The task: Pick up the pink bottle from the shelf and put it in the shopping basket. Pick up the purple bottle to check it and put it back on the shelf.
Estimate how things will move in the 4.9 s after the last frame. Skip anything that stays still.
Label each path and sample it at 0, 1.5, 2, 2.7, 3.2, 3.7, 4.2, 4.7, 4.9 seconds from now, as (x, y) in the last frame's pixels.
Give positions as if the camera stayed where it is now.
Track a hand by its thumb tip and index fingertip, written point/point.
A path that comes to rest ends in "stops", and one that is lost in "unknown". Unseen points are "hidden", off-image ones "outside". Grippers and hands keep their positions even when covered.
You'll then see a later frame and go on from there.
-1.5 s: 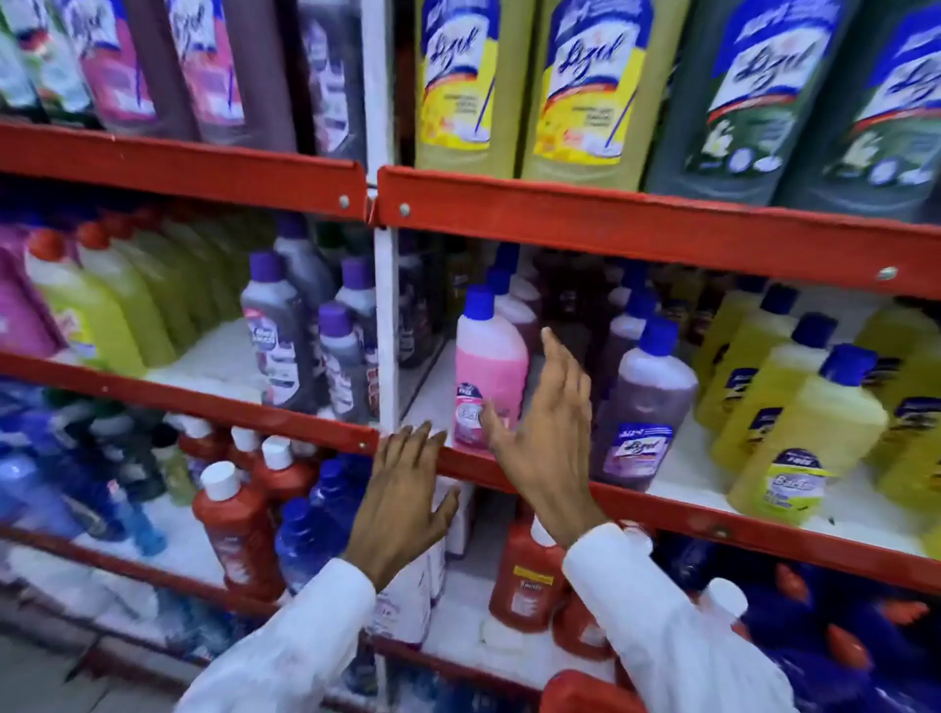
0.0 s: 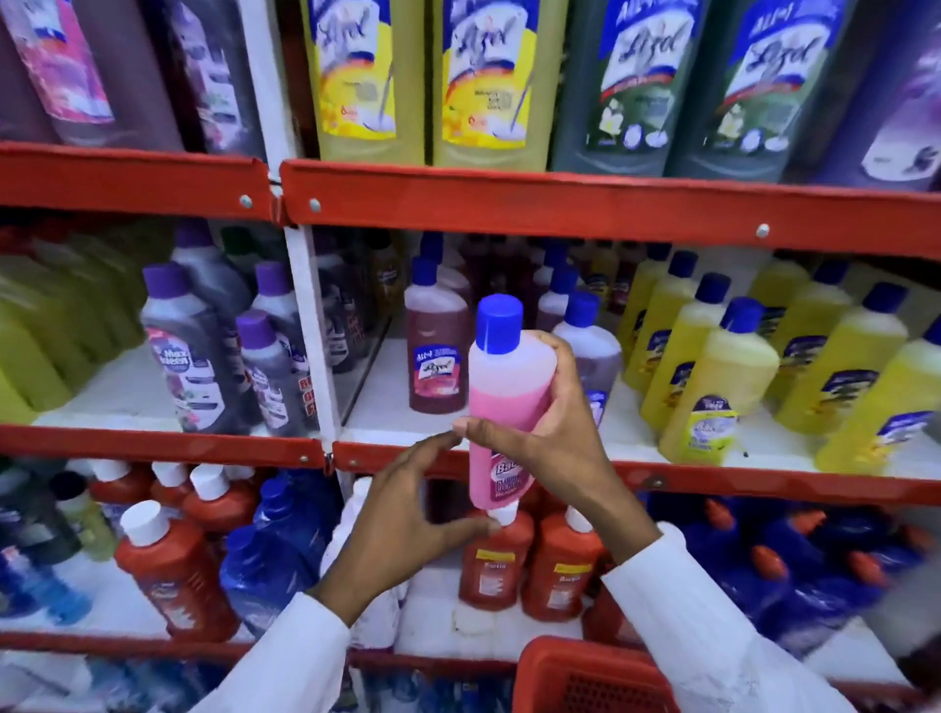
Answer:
pink bottle with blue cap: (507, 409) outside stops
purple Lizol bottle: (588, 360) (588, 360) (588, 360) (642, 360) (647, 372) (606, 365) (567, 372) (565, 385) (565, 385)
left hand: (502, 524)/(467, 432) outside/(616, 696) (557, 507)/(536, 443) (515, 495)/(510, 441) (512, 495)/(509, 447) (514, 489)/(512, 441) (510, 490)/(510, 444) (553, 490)/(552, 454) (631, 490)/(626, 448)
right hand: (460, 425)/(514, 340) outside/(639, 711) (608, 459)/(634, 415) (630, 375)/(620, 328) (611, 392)/(653, 320) (559, 365)/(636, 330) (528, 373)/(597, 344) (617, 395)/(672, 373) (705, 390)/(792, 384)

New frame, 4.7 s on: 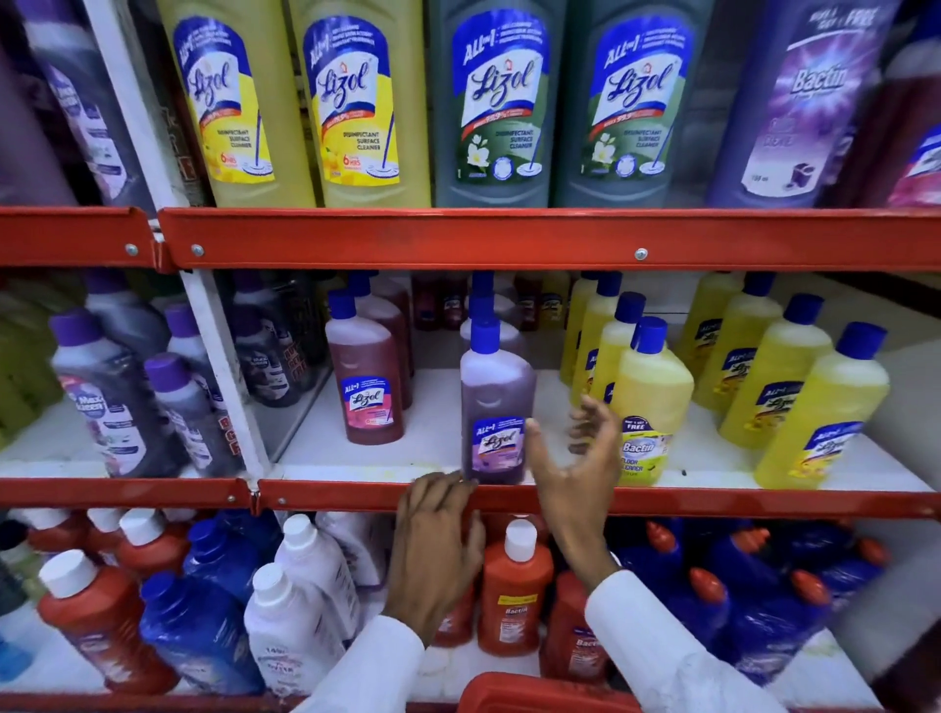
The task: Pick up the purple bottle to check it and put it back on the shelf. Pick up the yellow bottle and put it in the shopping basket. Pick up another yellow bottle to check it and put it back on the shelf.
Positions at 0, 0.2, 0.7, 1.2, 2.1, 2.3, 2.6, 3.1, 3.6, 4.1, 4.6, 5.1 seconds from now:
yellow Bactin bottle: (647, 404) (649, 401) (689, 413) (718, 502) outside outside outside hidden hidden hidden hidden hidden
yellow Lizol bottle: (823, 409) (823, 409) (823, 409) (823, 409) (823, 409) (823, 409) (823, 409) (823, 409) (832, 404) (933, 425) (863, 397) (838, 407)
left hand: (475, 521)/(476, 483) (552, 518)/(549, 474) (560, 523)/(563, 479) (629, 588)/(602, 505) outside outside outside (703, 524)/(708, 467) (687, 536)/(696, 474) (692, 539)/(699, 476) (699, 533)/(702, 473) (701, 533)/(705, 473)
right hand: (527, 421)/(584, 397) (620, 411)/(705, 401) (675, 418)/(669, 381) (687, 527)/(704, 442) outside outside outside (807, 470)/(853, 432) (816, 398)/(844, 385) outside/(861, 354) (812, 418)/(912, 365) (803, 389)/(884, 385)

